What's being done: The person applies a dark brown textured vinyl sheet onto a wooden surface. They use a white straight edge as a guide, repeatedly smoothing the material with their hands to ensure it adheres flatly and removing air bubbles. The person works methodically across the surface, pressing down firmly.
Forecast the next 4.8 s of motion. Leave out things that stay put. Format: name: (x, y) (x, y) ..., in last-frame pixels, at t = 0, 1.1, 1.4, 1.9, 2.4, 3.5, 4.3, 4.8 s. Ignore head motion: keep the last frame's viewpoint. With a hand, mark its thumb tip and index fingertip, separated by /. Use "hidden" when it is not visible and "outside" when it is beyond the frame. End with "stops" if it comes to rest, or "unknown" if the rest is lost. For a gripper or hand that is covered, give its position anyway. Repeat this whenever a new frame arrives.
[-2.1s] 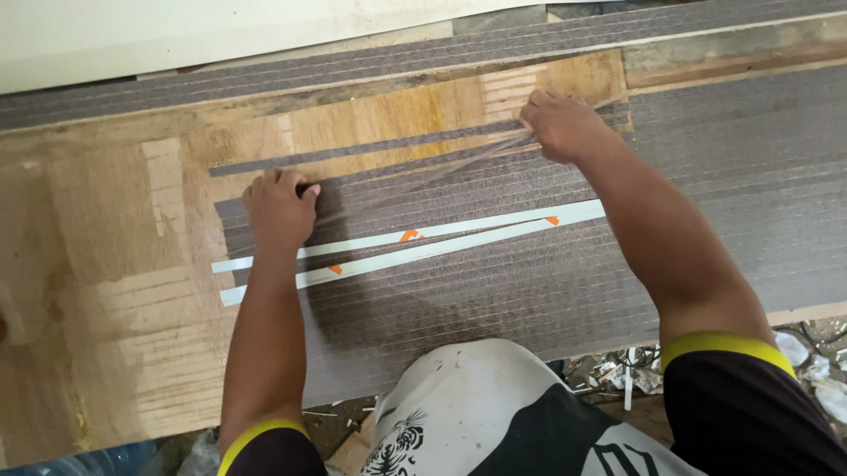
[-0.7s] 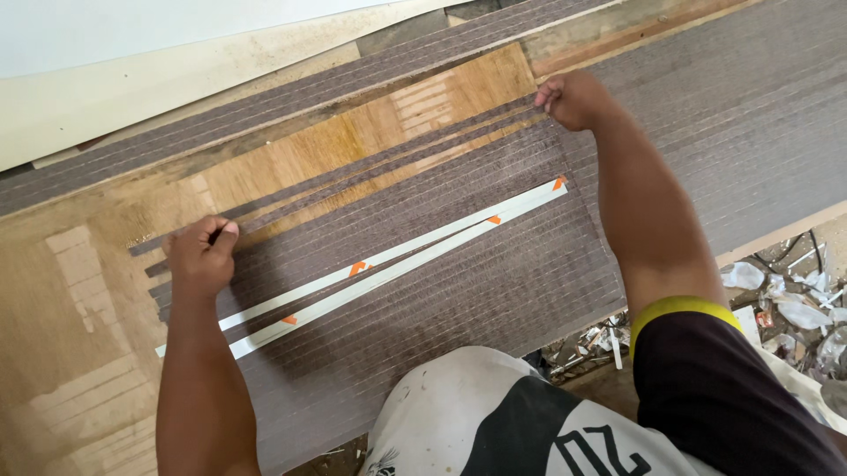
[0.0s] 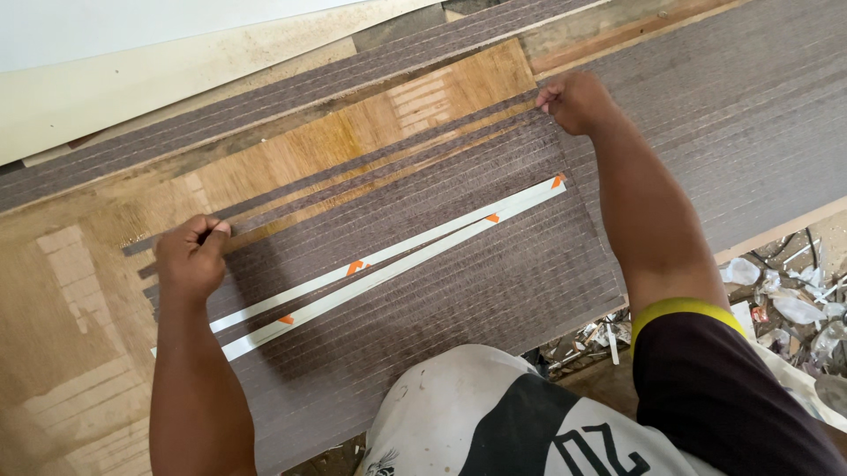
left hand: (224, 228)/(226, 245) (236, 236)/(230, 242) (237, 243)/(231, 244) (245, 260)/(188, 264) (153, 279)/(133, 289) (160, 272)/(140, 289) (153, 282)/(149, 292) (138, 283)/(141, 287)
right hand: (547, 103)/(539, 109) (534, 115)/(536, 109) (536, 117)/(541, 107) (466, 186)/(470, 150) (399, 222)/(390, 188) (287, 289)/(275, 251) (268, 274)/(261, 257) (275, 228)/(276, 220)

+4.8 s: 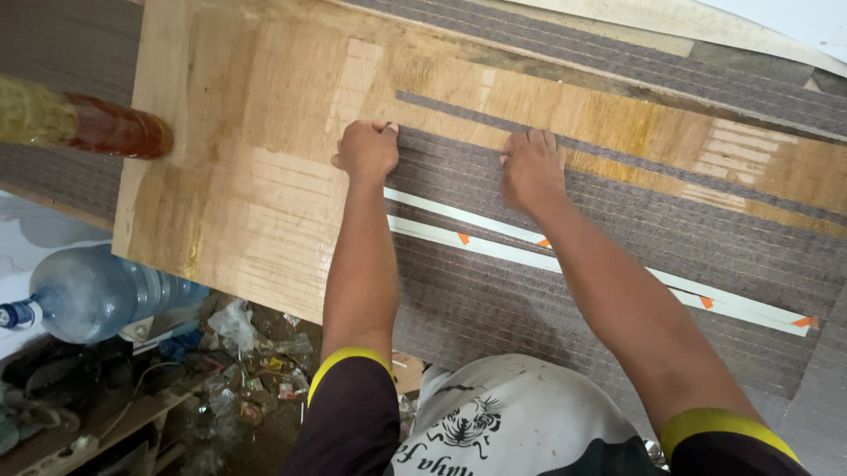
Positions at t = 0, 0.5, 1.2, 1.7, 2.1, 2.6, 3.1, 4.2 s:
dark brown vinyl strip: (605, 152) (605, 152) (605, 152) (605, 152) (605, 152) (605, 152) (625, 164) (633, 189)
left hand: (390, 128)/(386, 132) (415, 142)/(412, 141) (478, 169)/(460, 146) (469, 151)/(415, 127) (480, 150)/(410, 127) (446, 129)/(431, 125) (469, 131)/(456, 115) (452, 135)/(448, 139)
right hand: (506, 162)/(511, 157) (504, 156)/(509, 158) (505, 160)/(505, 156) (528, 208)/(561, 174) (569, 224)/(611, 192) (832, 240)/(821, 242) outside outside

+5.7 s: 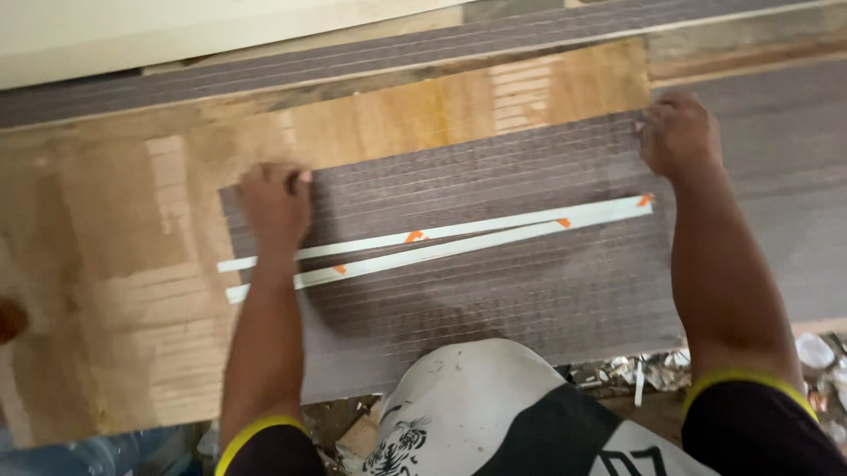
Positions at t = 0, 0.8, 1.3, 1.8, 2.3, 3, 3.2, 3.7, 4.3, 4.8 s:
dark brown vinyl strip: hidden hidden hidden hidden hidden hidden (439, 216) (427, 194) (430, 145) (424, 151)
left hand: (305, 175)/(299, 175) (325, 193)/(282, 181) (316, 193)/(265, 186) (297, 182)/(235, 189) (298, 183)/(234, 188) (341, 248)/(325, 240) (336, 245)/(329, 240) (318, 217)/(309, 212) (310, 166)/(313, 167) (304, 165)/(311, 176)
right hand: (643, 125)/(647, 118) (414, 208)/(420, 164) (412, 207)/(424, 164) (434, 198)/(448, 154) (554, 149)/(598, 117) (620, 215)/(622, 200) (627, 206)/(623, 189) (650, 147)/(652, 143) (649, 101)/(651, 95) (646, 105)/(646, 99)

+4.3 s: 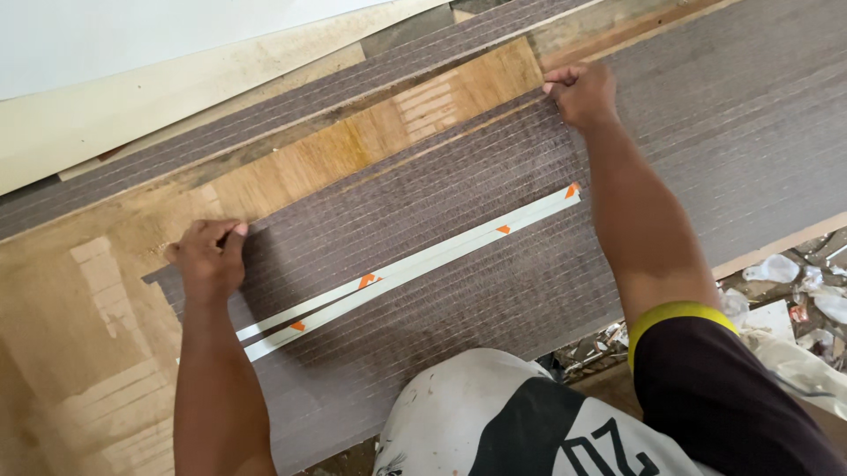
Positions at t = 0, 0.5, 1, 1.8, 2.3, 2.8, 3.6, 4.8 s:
dark brown vinyl strip: (355, 178) (351, 185) (348, 185) (340, 187) (337, 182) (355, 179) (360, 178) (365, 177)
left hand: (241, 229)/(245, 229) (235, 229)/(248, 237) (238, 224)/(236, 236) (226, 218)/(230, 231) (226, 217)/(229, 223) (240, 219)/(235, 249) (339, 194)/(327, 191) (238, 246)/(173, 265)
right hand: (546, 87)/(546, 81) (544, 91)/(543, 86) (554, 94)/(541, 88) (514, 111)/(543, 97) (507, 105)/(543, 94) (505, 107)/(545, 98) (420, 163)/(425, 146) (502, 129)/(527, 100)

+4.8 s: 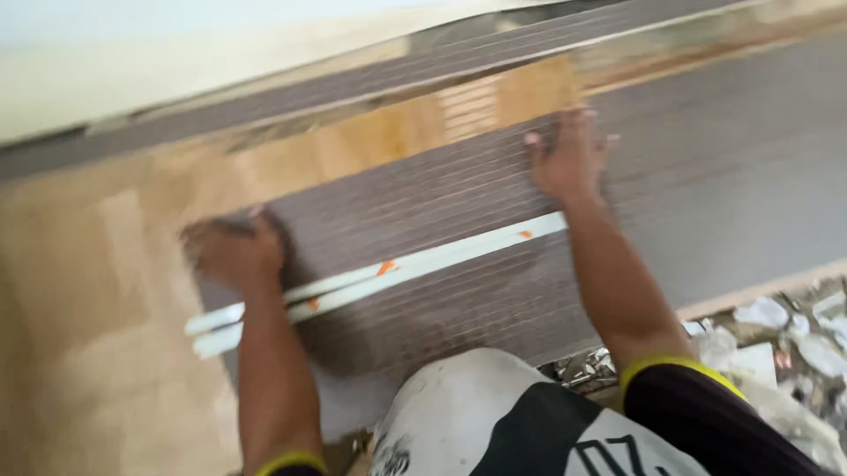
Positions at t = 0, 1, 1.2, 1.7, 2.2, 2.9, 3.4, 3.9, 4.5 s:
brown vinyl strip with white backing: (398, 263) (407, 219) (393, 199) (381, 210) (381, 177) (379, 164) (378, 160) stops
left hand: (259, 217)/(194, 227) (319, 262)/(315, 265) (284, 235)/(300, 225) (314, 229)/(315, 215) (310, 208)/(320, 193) (315, 180)/(325, 173) (319, 176)/(328, 170) (300, 185)/(304, 179) (240, 211)/(194, 208)
right hand: (528, 139)/(555, 115) (545, 192)/(551, 197) (548, 158)/(545, 156) (560, 194)/(559, 185) (569, 126)/(571, 121) (579, 101)/(573, 101) (577, 102)/(570, 99) (573, 111)/(569, 106) (514, 141)/(533, 112)

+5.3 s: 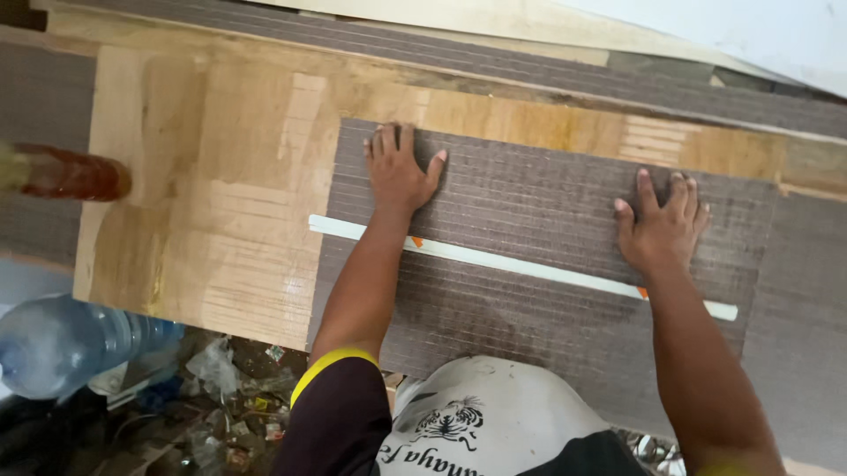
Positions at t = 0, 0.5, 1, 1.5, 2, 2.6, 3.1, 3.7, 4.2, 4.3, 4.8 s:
brown vinyl strip with white backing: (513, 267) (513, 267) (513, 267) (526, 256) (535, 197) (538, 159) (534, 140) (542, 133) stops
left hand: (441, 153)/(409, 126) (417, 142)/(393, 128) (426, 181)/(415, 161) (457, 248)/(454, 246) (459, 185)/(461, 185) (481, 149)/(479, 146) (496, 125)/(481, 134) (498, 115)/(494, 121) (493, 116)/(497, 117) (492, 117)/(497, 116) (494, 115)/(490, 122)
right hand: (622, 202)/(642, 174) (624, 202)/(644, 176) (618, 234)/(636, 213) (631, 286)/(634, 289) (666, 221)/(661, 222) (758, 191)/(760, 192) (772, 173)/(774, 172) (779, 167)/(770, 161) (779, 157)/(775, 151) (781, 159)/(771, 151) (775, 163)/(768, 163)

